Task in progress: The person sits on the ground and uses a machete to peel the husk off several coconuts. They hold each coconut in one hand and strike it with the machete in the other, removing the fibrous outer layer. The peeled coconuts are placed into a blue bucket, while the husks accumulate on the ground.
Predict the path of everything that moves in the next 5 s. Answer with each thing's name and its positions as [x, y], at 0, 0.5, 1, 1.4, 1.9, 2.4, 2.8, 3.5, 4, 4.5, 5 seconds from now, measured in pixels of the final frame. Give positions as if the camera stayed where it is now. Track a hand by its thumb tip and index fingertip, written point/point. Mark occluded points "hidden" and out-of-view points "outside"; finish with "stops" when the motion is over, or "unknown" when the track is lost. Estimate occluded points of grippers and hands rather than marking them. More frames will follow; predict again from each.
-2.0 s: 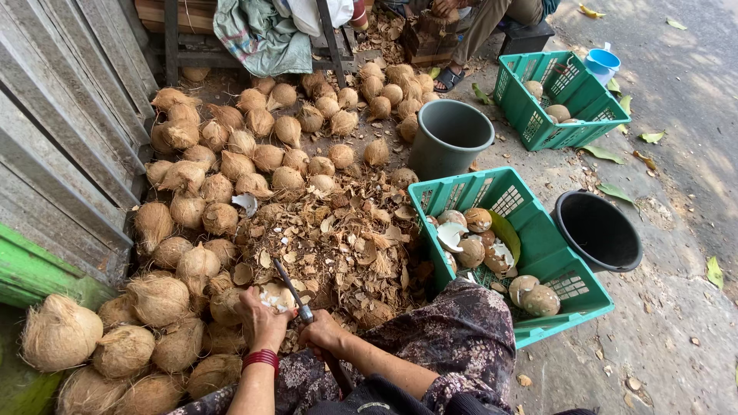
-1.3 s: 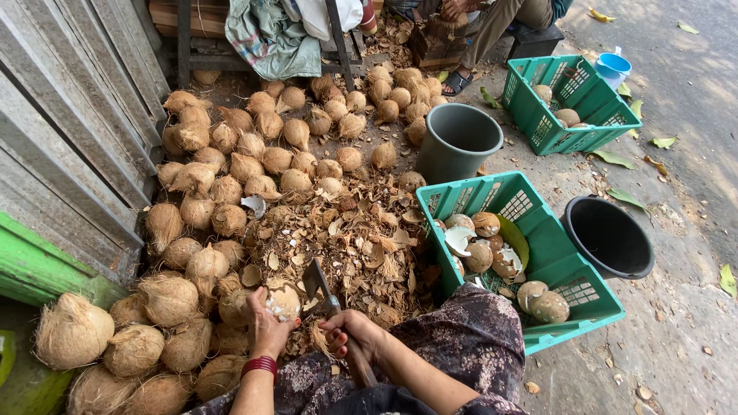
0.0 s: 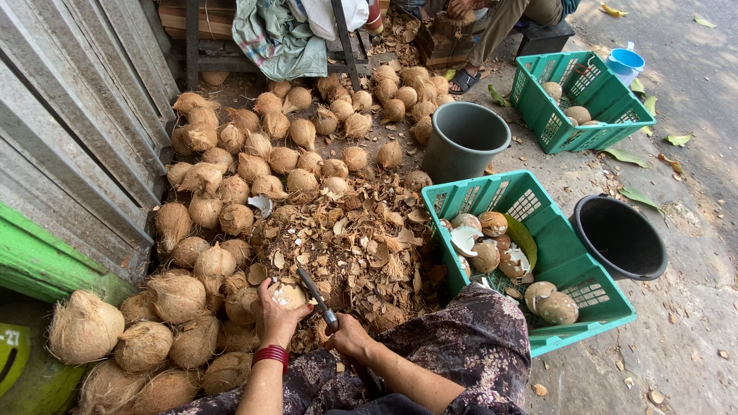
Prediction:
partly shelled pale coconut: [288, 299] [288, 298] [288, 302] [288, 303] [288, 304] [287, 304] [286, 304] [284, 294] [287, 290] [289, 278] [295, 280]
machete with dark wooden handle: [325, 311] [324, 310] [328, 318] [327, 319] [327, 319] [327, 319] [326, 318] [324, 307] [318, 302] [318, 296] [330, 296]
left hand: [311, 311]/[268, 281] [305, 321]/[275, 281] [306, 321]/[273, 283] [306, 322]/[272, 285] [307, 321]/[271, 286] [307, 320]/[269, 287] [306, 319]/[269, 287] [303, 311]/[274, 277] [304, 308]/[274, 277] [303, 295]/[287, 269] [312, 299]/[288, 266]
right hand: [325, 347]/[329, 335] [319, 343]/[326, 335] [333, 346]/[333, 340] [334, 345]/[335, 339] [334, 345]/[335, 337] [332, 348]/[334, 341] [332, 348]/[333, 341] [320, 330]/[322, 326] [324, 315]/[316, 307] [318, 318]/[316, 312] [324, 320]/[323, 313]

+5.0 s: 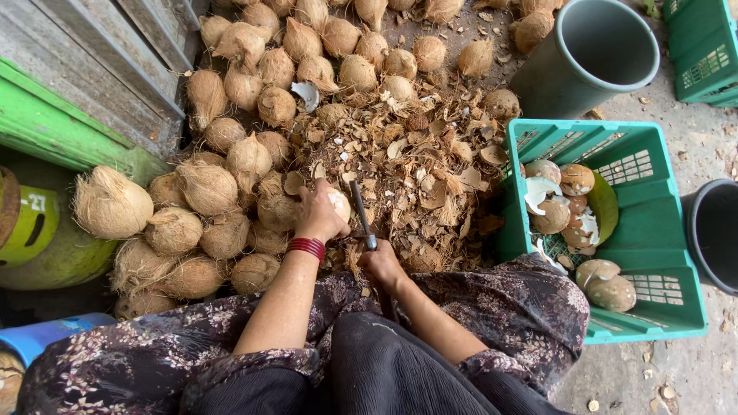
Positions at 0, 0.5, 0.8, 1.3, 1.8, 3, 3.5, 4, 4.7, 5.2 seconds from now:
machete with dark wooden handle: [369, 235] [353, 236] [354, 235] [356, 236] [359, 232] [360, 231] [360, 236] [375, 233] [364, 243] [360, 239]
left hand: [349, 234]/[328, 188] [347, 235]/[328, 194] [340, 223]/[332, 202] [339, 235]/[330, 190] [337, 234]/[323, 189] [344, 234]/[327, 191] [342, 234]/[321, 191] [334, 238]/[333, 203] [348, 239]/[318, 201] [348, 242]/[325, 204]

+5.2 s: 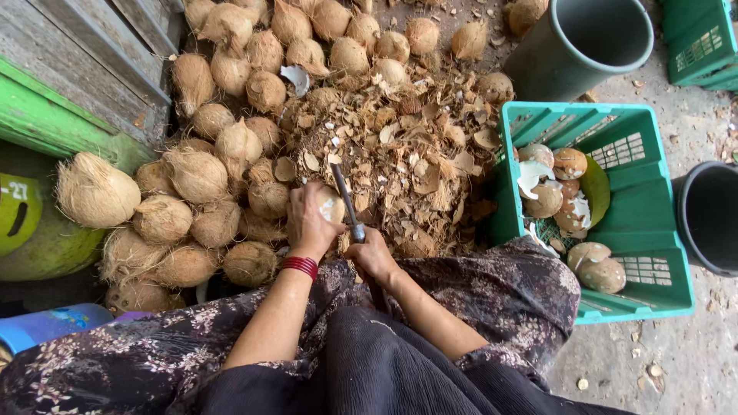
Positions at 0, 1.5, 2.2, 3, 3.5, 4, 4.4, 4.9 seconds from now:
partly shelled pale coconut: [327, 205] [316, 211] [311, 214] [305, 212] [300, 215] [323, 200] [323, 204] [324, 196]
machete with dark wooden handle: [355, 226] [349, 233] [346, 237] [355, 232] [336, 232] [361, 221] stops
left hand: [343, 230]/[320, 191] [336, 230]/[308, 192] [332, 227]/[298, 191] [326, 233]/[297, 194] [319, 236]/[293, 190] [346, 225]/[316, 180] [348, 222]/[322, 181] [343, 219]/[318, 177]

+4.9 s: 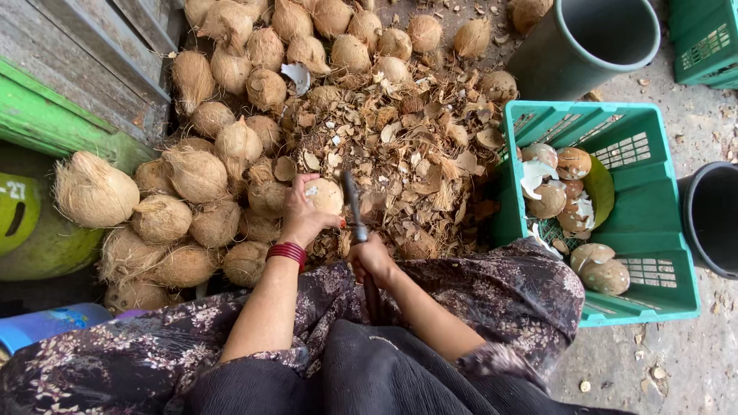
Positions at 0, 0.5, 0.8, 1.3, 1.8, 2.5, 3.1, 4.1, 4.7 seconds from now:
partly shelled pale coconut: [323, 197] [320, 201] [326, 196] [324, 202] [321, 201] [308, 215] [311, 209] [304, 214] [308, 206]
left hand: [342, 220]/[317, 178] [340, 230]/[317, 175] [340, 224]/[326, 174] [339, 228]/[328, 180] [337, 229]/[314, 178] [325, 240]/[301, 193] [326, 236]/[303, 191] [322, 239]/[297, 195] [335, 231]/[295, 188]
right hand: [348, 257]/[353, 251] [352, 259]/[357, 250] [357, 239]/[360, 233] [354, 249]/[358, 243] [354, 258]/[361, 252] [355, 254]/[359, 249] [343, 257]/[348, 253] [338, 260]/[348, 256] [345, 267]/[350, 261]

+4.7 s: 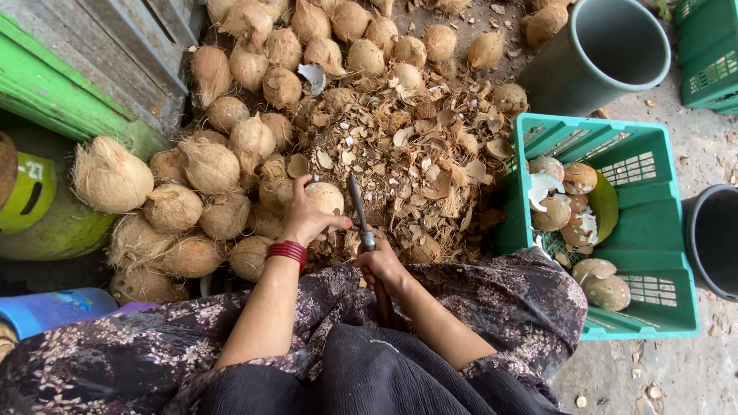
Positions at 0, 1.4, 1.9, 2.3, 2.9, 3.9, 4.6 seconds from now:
left hand: [348, 225]/[312, 180] [339, 216]/[319, 187] [337, 225]/[322, 188] [348, 222]/[323, 177] [338, 235]/[323, 191] [345, 225]/[325, 187] [347, 219]/[327, 181]

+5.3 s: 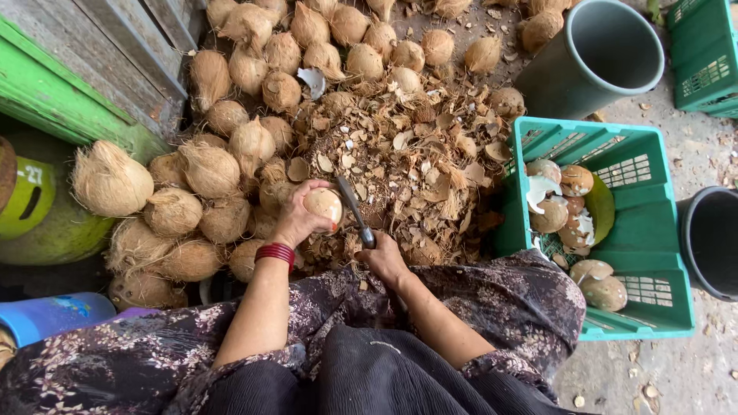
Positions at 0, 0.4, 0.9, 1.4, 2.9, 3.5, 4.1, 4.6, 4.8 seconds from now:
partly shelled pale coconut: [322, 206] [333, 203] [332, 198] [333, 203] [333, 201] [322, 204] [316, 229] [324, 201] [325, 204]
machete with dark wooden handle: [364, 231] [366, 226] [372, 218] [365, 227] [364, 222] [360, 238] [348, 244] [370, 232] [365, 231]
left hand: [337, 230]/[329, 184] [346, 227]/[330, 180] [348, 222]/[322, 178] [332, 222]/[328, 179] [339, 223]/[331, 174] [344, 238]/[321, 187] [335, 253]/[308, 209] [347, 224]/[316, 181] [345, 230]/[318, 188]
right hand: [357, 256]/[364, 249] [355, 249]/[362, 244] [361, 244]/[367, 240] [353, 254]/[359, 251] [353, 244]/[357, 242] [348, 263]/[354, 260] [346, 273]/[346, 262] [361, 263]/[367, 254] [358, 265]/[362, 254]

